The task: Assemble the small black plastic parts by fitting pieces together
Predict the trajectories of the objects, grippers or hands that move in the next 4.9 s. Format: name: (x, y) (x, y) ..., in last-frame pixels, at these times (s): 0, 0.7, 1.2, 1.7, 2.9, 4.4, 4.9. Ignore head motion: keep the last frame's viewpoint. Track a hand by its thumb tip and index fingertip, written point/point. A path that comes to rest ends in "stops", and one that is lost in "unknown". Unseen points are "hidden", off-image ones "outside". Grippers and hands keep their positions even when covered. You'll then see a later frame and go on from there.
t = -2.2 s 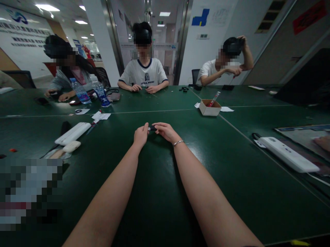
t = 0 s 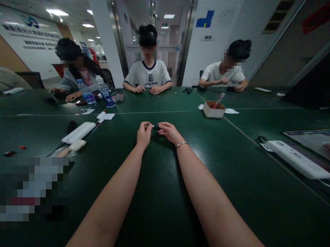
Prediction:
left hand: (151, 124)/(151, 124) (152, 124)/(151, 128) (151, 124)/(150, 132) (150, 123)/(150, 132) (151, 125)/(152, 126) unknown

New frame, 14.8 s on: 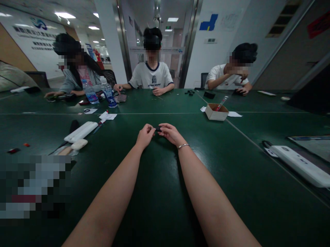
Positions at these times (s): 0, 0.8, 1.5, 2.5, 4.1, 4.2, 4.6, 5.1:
small black plastic part with metal tip: (157, 129) (153, 131) (161, 151) (117, 183) (159, 131) (159, 131) (160, 131) (157, 126)
flat black plastic piece: hidden hidden (171, 143) (293, 192) hidden hidden (310, 203) (310, 203)
left hand: (154, 129)/(154, 130) (152, 127)/(151, 130) (161, 157)/(163, 150) (115, 190)/(121, 178) (163, 133)/(163, 131) (163, 133)/(163, 131) (164, 133)/(164, 131) (157, 125)/(157, 123)
right hand: (160, 129)/(160, 126) (152, 136)/(154, 132) (164, 146)/(170, 141) (290, 182)/(295, 184) unknown

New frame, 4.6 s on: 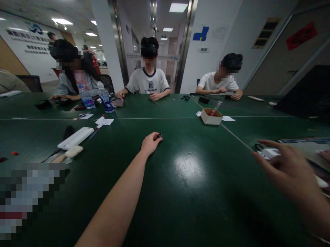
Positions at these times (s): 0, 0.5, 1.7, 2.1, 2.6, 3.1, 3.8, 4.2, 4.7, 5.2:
left hand: (161, 138)/(161, 136) (155, 130)/(155, 128) (153, 128)/(154, 138) (153, 129)/(154, 137) (153, 130)/(153, 136) (154, 132)/(154, 131) stops
right hand: (255, 154)/(257, 142) (158, 129)/(158, 131) (160, 133)/(161, 129) stops

